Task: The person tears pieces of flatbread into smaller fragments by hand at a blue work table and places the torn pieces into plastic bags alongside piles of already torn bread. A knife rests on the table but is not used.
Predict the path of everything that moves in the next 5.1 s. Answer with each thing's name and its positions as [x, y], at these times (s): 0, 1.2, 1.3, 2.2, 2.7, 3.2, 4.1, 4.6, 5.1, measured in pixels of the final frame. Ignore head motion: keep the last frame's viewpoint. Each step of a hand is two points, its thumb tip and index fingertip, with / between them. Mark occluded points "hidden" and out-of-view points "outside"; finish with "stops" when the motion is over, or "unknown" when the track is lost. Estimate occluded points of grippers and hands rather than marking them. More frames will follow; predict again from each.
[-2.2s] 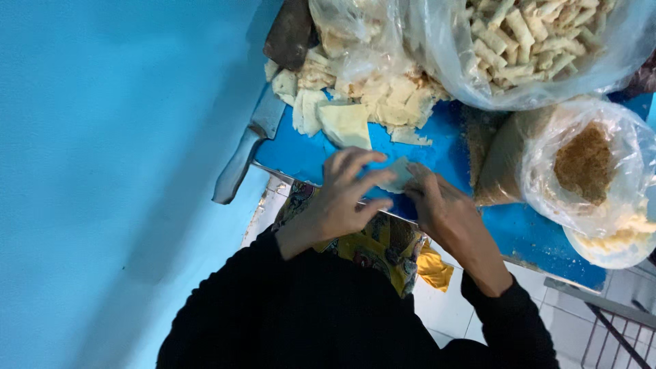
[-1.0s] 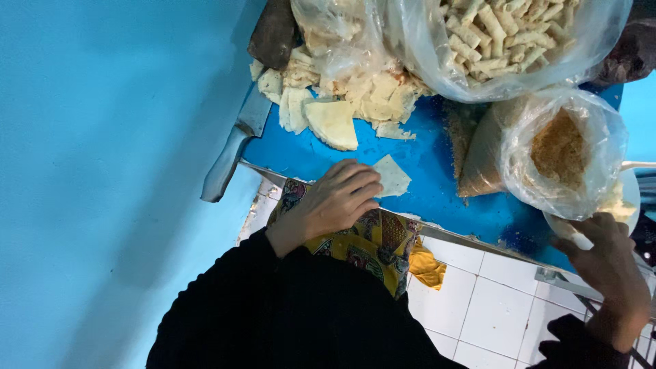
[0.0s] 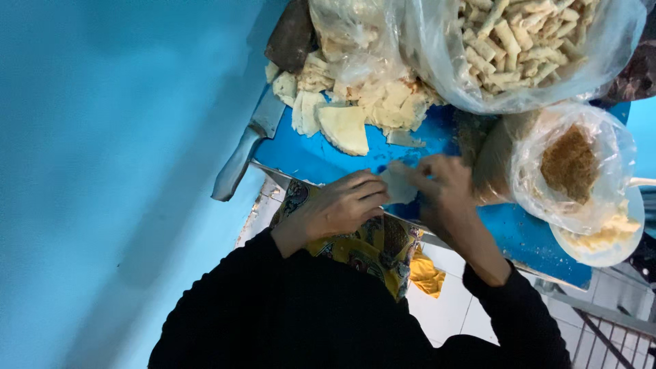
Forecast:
thin pale flatbread wedge: [398, 184] [399, 184] [399, 184] [396, 183] [402, 184] [398, 176] [402, 169] [406, 178] [401, 173]
left hand: [381, 216]/[387, 201] [381, 212]/[385, 199] [381, 208]/[385, 196] [375, 183]/[369, 182] [384, 205]/[391, 194] [386, 187]/[391, 182] [385, 185]/[392, 176] [383, 181]/[393, 170] [398, 195]/[390, 160]
right hand: [421, 193]/[398, 172] [531, 165]/[537, 138] [521, 164]/[530, 128] [422, 191]/[427, 178] [423, 188]/[429, 170] [404, 188]/[407, 166] [407, 185]/[413, 165] [406, 189]/[413, 165] [412, 198]/[412, 166]

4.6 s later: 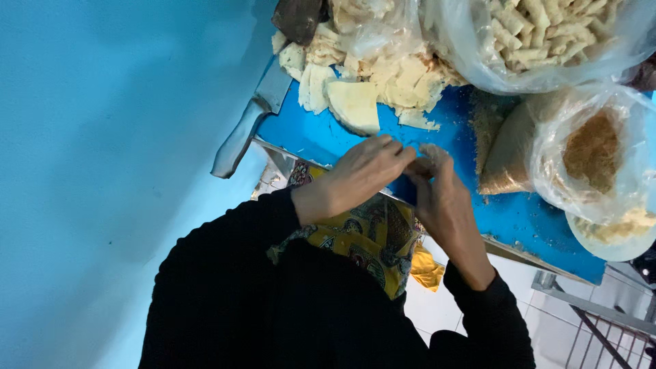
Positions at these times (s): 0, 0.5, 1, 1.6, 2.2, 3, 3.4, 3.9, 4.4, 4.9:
thin pale flatbread wedge: [416, 164] [411, 159] [456, 115] hidden hidden hidden hidden hidden hidden hidden
thin pale flatbread wedge: hidden hidden hidden [356, 91] [347, 84] [395, 134] [404, 135] [404, 148] [476, 147] [415, 171]
thin pale flatbread wedge: hidden hidden hidden hidden hidden hidden hidden hidden [350, 79] [350, 105]
left hand: [392, 168]/[403, 156] [407, 182]/[400, 145] [343, 131]/[359, 95] [331, 109]/[340, 92] [337, 131]/[354, 103] [389, 138]/[395, 142] [397, 147]/[408, 133] [396, 149]/[405, 141] [352, 95]/[343, 69] [390, 193]/[397, 181]
right hand: [416, 176]/[425, 150] [421, 186]/[424, 151] [461, 122]/[479, 112] [367, 108]/[376, 68] [373, 104]/[385, 73] [415, 153]/[439, 131] [416, 155]/[445, 132] [405, 168]/[449, 138] [468, 159]/[495, 147] [588, 246]/[618, 233]

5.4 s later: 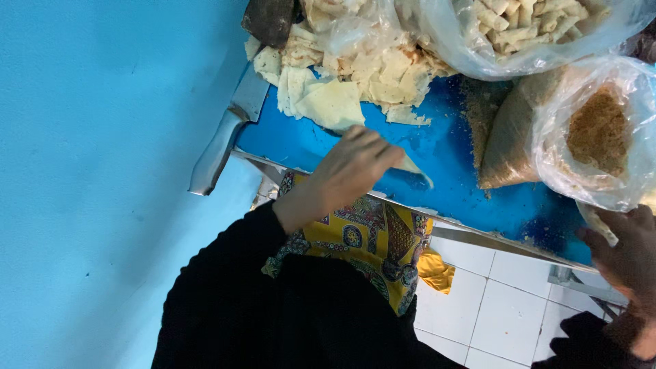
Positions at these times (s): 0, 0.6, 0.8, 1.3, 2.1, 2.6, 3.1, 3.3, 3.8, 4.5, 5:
thin pale flatbread wedge: [412, 167] [409, 147] [418, 158] [398, 165] [386, 165] [402, 160] [412, 174] stops
left hand: [391, 163]/[394, 158] [408, 134]/[405, 132] [414, 146]/[414, 137] [401, 155]/[404, 139] [377, 153]/[382, 147] [395, 161]/[396, 141] [377, 189]/[388, 183] [375, 187]/[393, 177] [381, 184]/[394, 178] [373, 177]/[391, 173] [375, 180]/[390, 178]
right hand: [576, 230]/[589, 210] [571, 240]/[600, 229] [459, 209]/[498, 192] [424, 166]/[454, 136] [459, 128]/[480, 105] [411, 159]/[425, 104] [455, 174]/[432, 162] [442, 177]/[410, 156] [435, 173]/[411, 152] [430, 162]/[404, 153] [446, 172]/[418, 149]

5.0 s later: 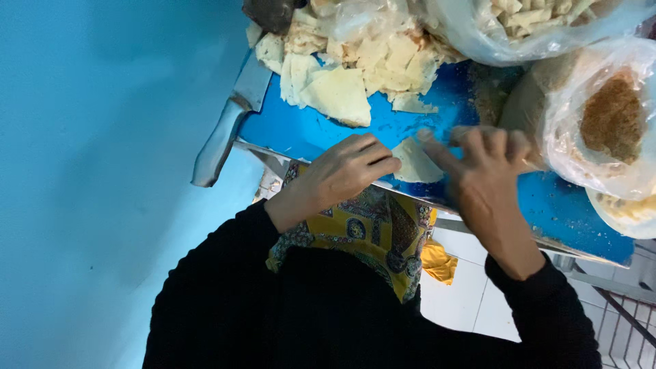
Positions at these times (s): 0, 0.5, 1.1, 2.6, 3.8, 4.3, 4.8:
thin pale flatbread wedge: [415, 163] [410, 164] [413, 162] [409, 164] [406, 150] [409, 155] [412, 154]
left hand: [379, 169]/[395, 167] [378, 173]/[392, 166] [378, 170]/[390, 165] [383, 175]/[388, 171] [399, 175]/[402, 167] [405, 157]/[403, 150] [394, 157]/[403, 145]
right hand: [452, 160]/[424, 137] [436, 166]/[418, 142] [592, 123]/[587, 103] [441, 175]/[450, 160] [422, 161]/[427, 135] [418, 162]/[420, 124] [423, 155]/[428, 121]

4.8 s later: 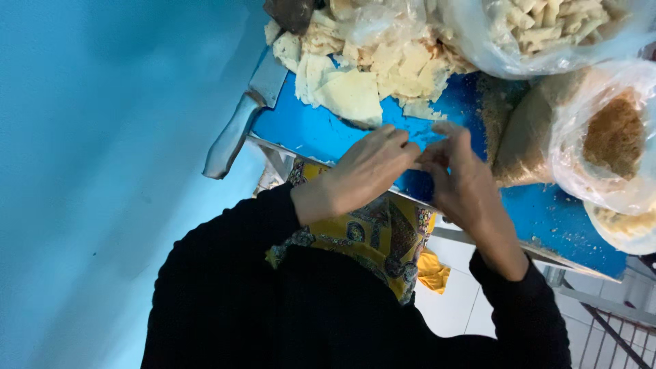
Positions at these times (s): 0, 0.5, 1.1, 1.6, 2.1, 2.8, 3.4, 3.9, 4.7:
thin pale flatbread wedge: [350, 94] [350, 94] [350, 94] [342, 84] [427, 74] [419, 170] [427, 158] [420, 163] [425, 168]
thin pale flatbread wedge: hidden hidden hidden hidden hidden hidden [432, 140] [415, 126] [359, 96]
left hand: [399, 164]/[409, 153] [401, 182]/[399, 153] [331, 111]/[347, 71] [323, 95]/[337, 63] [351, 111]/[356, 98] [418, 152]/[415, 141] [425, 132]/[424, 133] [405, 112]/[410, 104] [394, 194]/[398, 176]
right hand: [428, 164]/[435, 131] [429, 185]/[429, 150] [455, 119]/[468, 89] [354, 112]/[356, 60] [462, 77]/[478, 43] [439, 152]/[449, 107] [432, 156]/[456, 99] [437, 164]/[467, 122] [549, 209]/[574, 193]

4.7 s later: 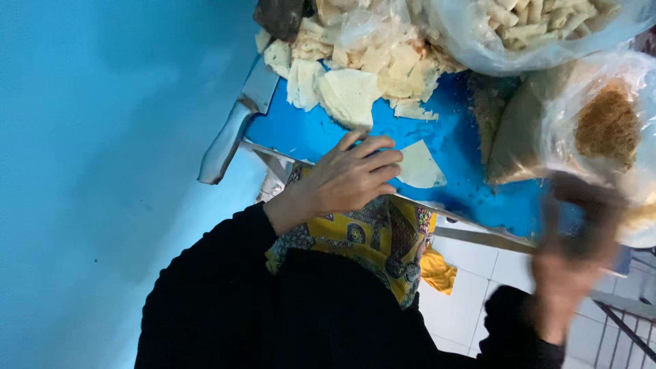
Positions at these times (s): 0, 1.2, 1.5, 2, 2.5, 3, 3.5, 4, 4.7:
left hand: [391, 194]/[394, 175] [391, 208]/[403, 186] [390, 205]/[403, 183] [391, 209]/[404, 188] [391, 207]/[404, 186] [392, 206]/[406, 186] [393, 204]/[406, 186] [389, 200]/[401, 184] [389, 168]/[383, 161]
right hand: [548, 203]/[572, 186] [574, 231]/[577, 225] [451, 181]/[419, 155] [447, 177]/[415, 155] [445, 172]/[417, 152] [451, 170]/[416, 150] [568, 171]/[541, 154] [557, 143]/[555, 116] [582, 137]/[605, 104]

